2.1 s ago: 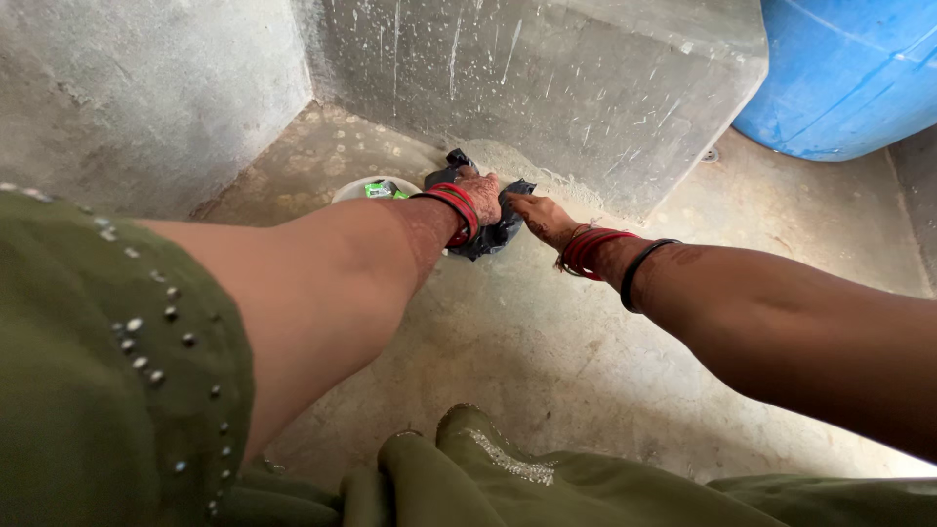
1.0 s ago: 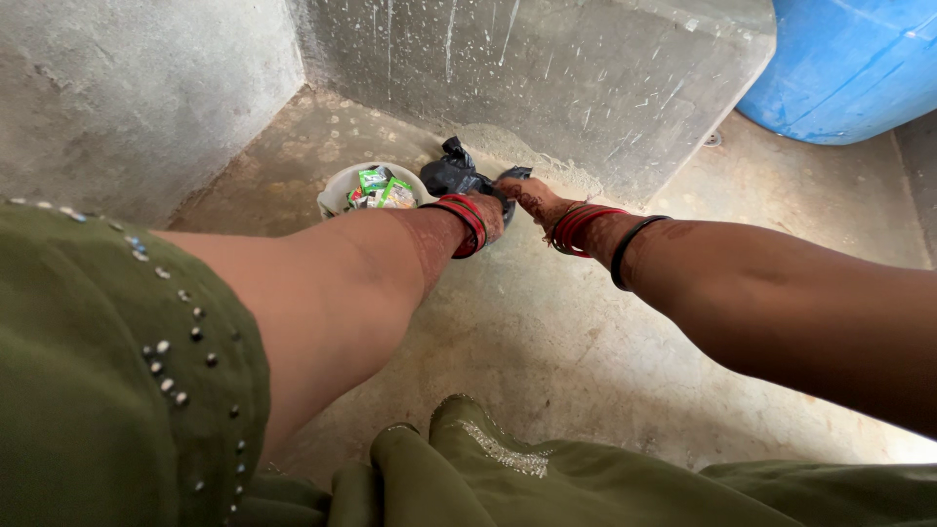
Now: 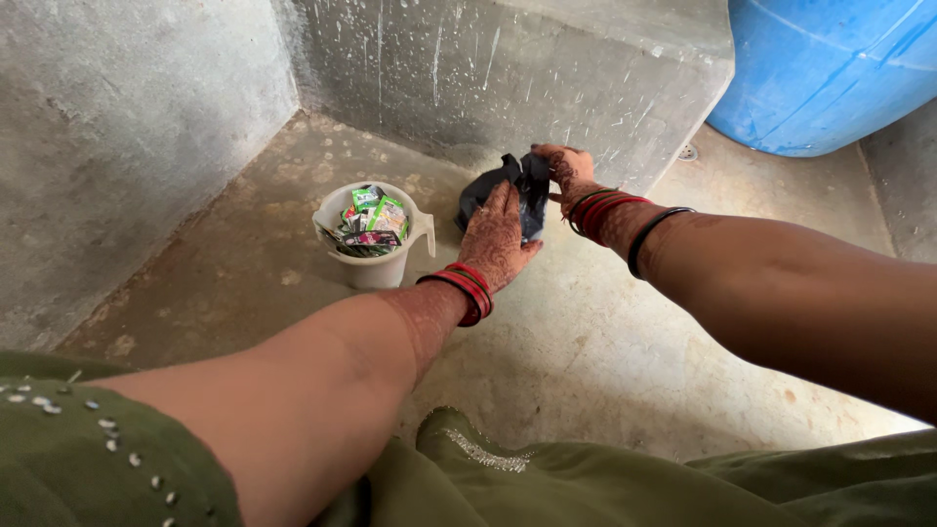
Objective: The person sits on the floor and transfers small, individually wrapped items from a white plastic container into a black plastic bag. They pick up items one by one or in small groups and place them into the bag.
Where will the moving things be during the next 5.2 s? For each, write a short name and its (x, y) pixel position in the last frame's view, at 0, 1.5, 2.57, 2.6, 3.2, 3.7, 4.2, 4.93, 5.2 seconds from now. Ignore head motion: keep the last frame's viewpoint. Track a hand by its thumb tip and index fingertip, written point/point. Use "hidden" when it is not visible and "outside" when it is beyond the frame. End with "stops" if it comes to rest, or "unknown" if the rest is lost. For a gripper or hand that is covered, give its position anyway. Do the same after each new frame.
black plastic bag: (505, 193) (522, 237) (515, 245) (515, 246) (516, 248) (518, 246) (512, 264) (507, 253) (511, 253)
left hand: (540, 244)/(510, 185) (477, 186)/(475, 198) (459, 218)/(465, 213) (458, 219)/(464, 213) (478, 217)/(477, 208) (473, 228)/(462, 220) (466, 243)/(460, 234) (465, 237)/(464, 231) (469, 233)/(461, 232)
right hand: (539, 149)/(535, 149) (548, 197)/(562, 206) (559, 219)/(552, 214) (559, 219)/(552, 214) (549, 223)/(554, 192) (548, 218)/(538, 202) (559, 235)/(532, 221) (535, 239)/(539, 199) (543, 212)/(543, 210)

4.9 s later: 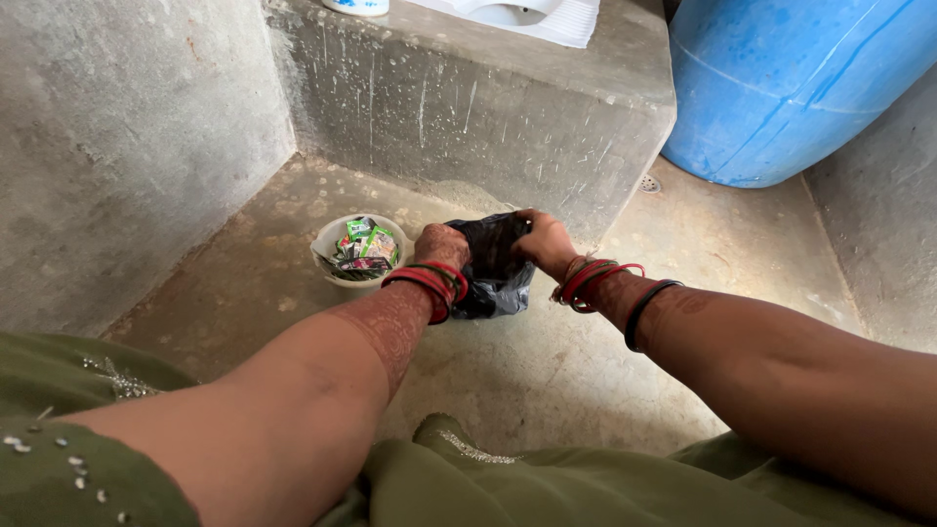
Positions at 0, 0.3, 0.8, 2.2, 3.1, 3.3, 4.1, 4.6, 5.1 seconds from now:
black plastic bag: (492, 265) (496, 267) (503, 265) (500, 267) (493, 259) (491, 264) (503, 273) (496, 272) (488, 287)
left hand: (455, 253)/(454, 248) (458, 252)/(451, 251) (446, 237)/(456, 234) (466, 220)/(467, 220) (454, 238)/(452, 244) (456, 238)/(455, 241) (493, 234)/(498, 234) (476, 279)/(468, 250) (465, 278)/(459, 262)
right hand: (516, 250)/(518, 217) (522, 228)/(522, 226) (538, 232)/(527, 233) (507, 230)/(501, 222) (514, 245)/(515, 240) (511, 255)/(524, 242) (512, 245)/(520, 246) (511, 252)/(517, 244) (503, 282)/(491, 288)

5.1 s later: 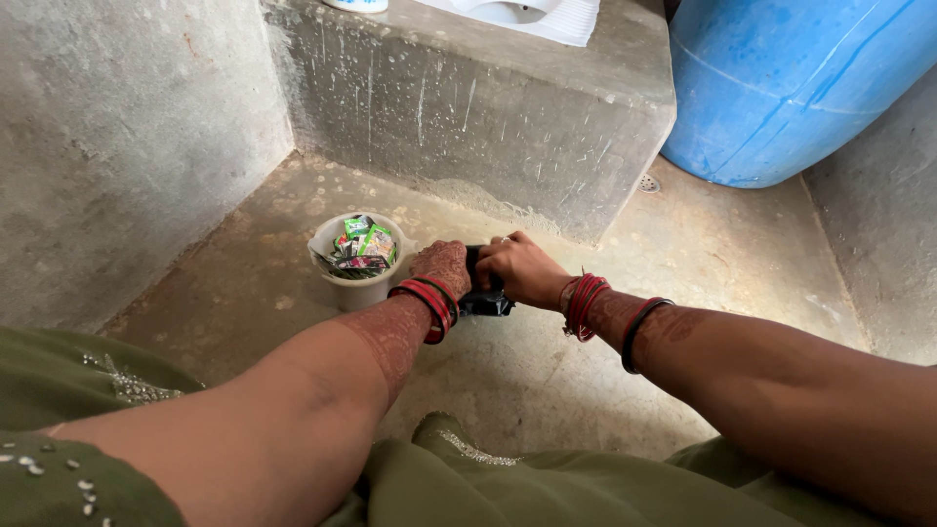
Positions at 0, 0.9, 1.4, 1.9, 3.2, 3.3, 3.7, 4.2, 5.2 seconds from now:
left hand: (462, 278)/(456, 261) (462, 296)/(457, 274) (456, 289)/(459, 281) (454, 310)/(464, 262) (475, 273)/(482, 260) (471, 277)/(476, 265) (456, 284)/(459, 272) (456, 284)/(457, 273) (460, 295)/(462, 289)
right hand: (501, 282)/(489, 288) (511, 287)/(486, 261) (508, 296)/(492, 275) (507, 316)/(488, 272) (489, 286)/(482, 268) (489, 292)/(487, 274) (503, 309)/(493, 269) (508, 303)/(488, 274) (514, 306)/(492, 272)

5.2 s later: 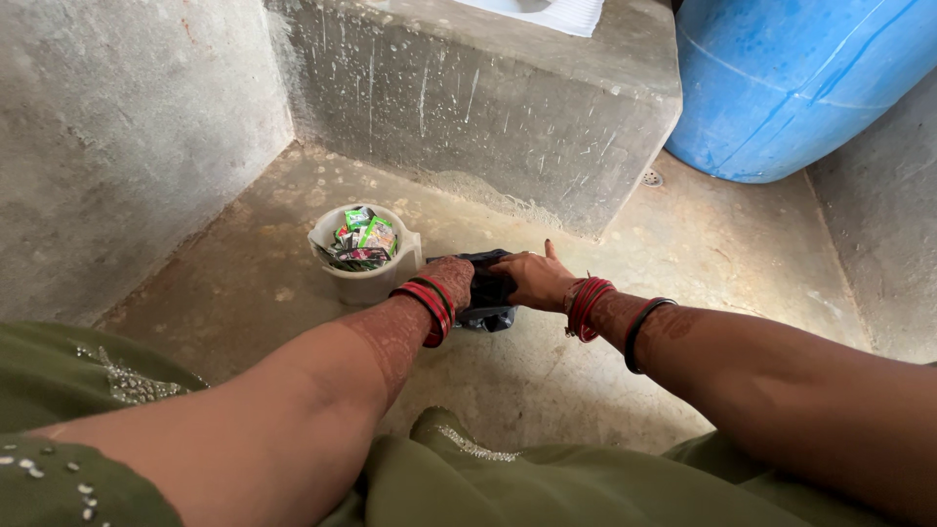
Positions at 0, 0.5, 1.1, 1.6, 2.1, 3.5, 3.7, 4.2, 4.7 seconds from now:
black and silver sachet: (362, 255) (362, 255) (362, 255) (362, 255) (362, 255) (366, 245) (367, 241) (382, 223) (416, 227)
left hand: (458, 290)/(461, 283) (461, 266)/(465, 258) (447, 244)/(446, 207) (404, 240)/(393, 199) (363, 248)/(343, 203) (344, 234)/(343, 227) (347, 231)/(346, 226) (348, 220)/(354, 214) (381, 216)/(387, 218)
right hand: (513, 302)/(491, 267) (496, 268)/(489, 242) (458, 252)/(464, 200) (412, 243)/(412, 190) (382, 242)/(386, 200) (391, 241)/(395, 227) (388, 235)/(394, 227) (408, 222)/(416, 216) (441, 225)/(446, 219)

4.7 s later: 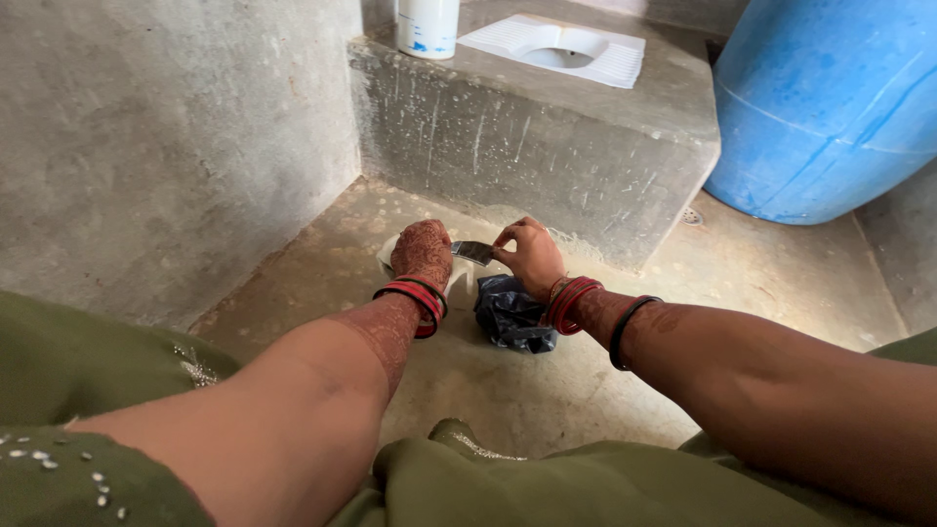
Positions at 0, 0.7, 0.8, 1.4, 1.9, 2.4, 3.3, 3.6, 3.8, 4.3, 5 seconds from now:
black plastic bag: (514, 313) (514, 313) (514, 313) (514, 313) (514, 313) (514, 313) (536, 315) (539, 315) (542, 314) (527, 305) (527, 305)
black and silver sachet: (473, 252) (524, 257) (529, 259) (541, 267) (536, 278) (529, 285) (528, 303) (528, 312) stops
left hand: (439, 242)/(444, 244) (487, 247)/(496, 247) (492, 247)/(501, 247) (504, 253)/(506, 257) (503, 260)/(498, 268) (500, 269)/(493, 269) (500, 285)/(495, 284) (503, 283)/(500, 284) (510, 283)/(513, 283) (524, 288)/(527, 271) (497, 297)/(502, 268)
right hand: (493, 251)/(498, 246) (543, 263)/(547, 261) (546, 264)/(552, 264) (560, 274)/(562, 274) (557, 285)/(555, 285) (552, 289)/(548, 285) (542, 288)/(539, 283) (542, 290)/(538, 282) (537, 288)/(533, 279) (537, 290)/(543, 257) (530, 289)/(551, 245)

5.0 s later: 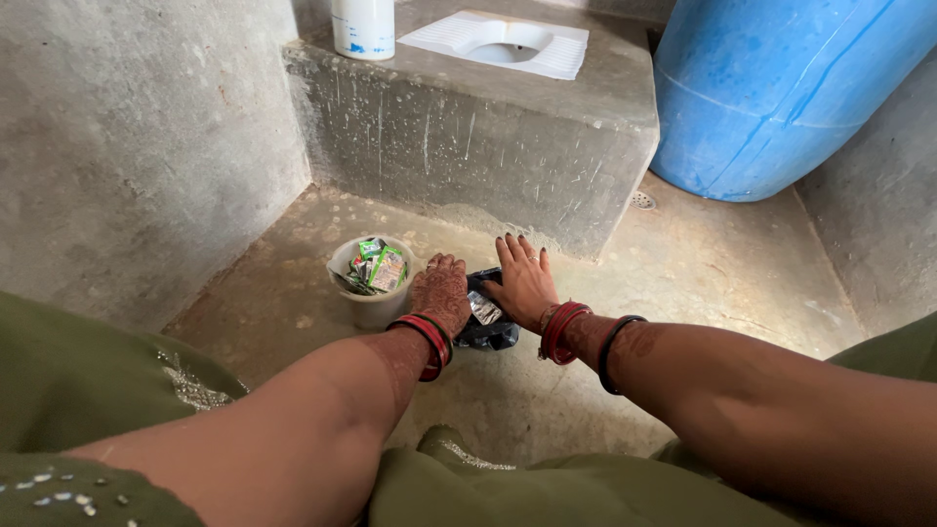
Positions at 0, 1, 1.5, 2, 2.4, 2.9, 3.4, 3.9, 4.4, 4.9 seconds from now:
left hand: (454, 293)/(458, 263) (418, 284)/(423, 231) (392, 284)/(386, 225) (386, 281)/(358, 233) (380, 275)/(363, 254) (374, 278)/(356, 259) (383, 270)/(363, 254) (374, 277)/(360, 262) (375, 275)/(362, 257) (380, 277)/(367, 266)
right hand: (485, 283)/(503, 237) (443, 267)/(465, 223) (423, 270)/(445, 223) (400, 271)/(419, 227) (393, 281)/(404, 243) (401, 287)/(403, 252) (406, 293)/(403, 261) stops

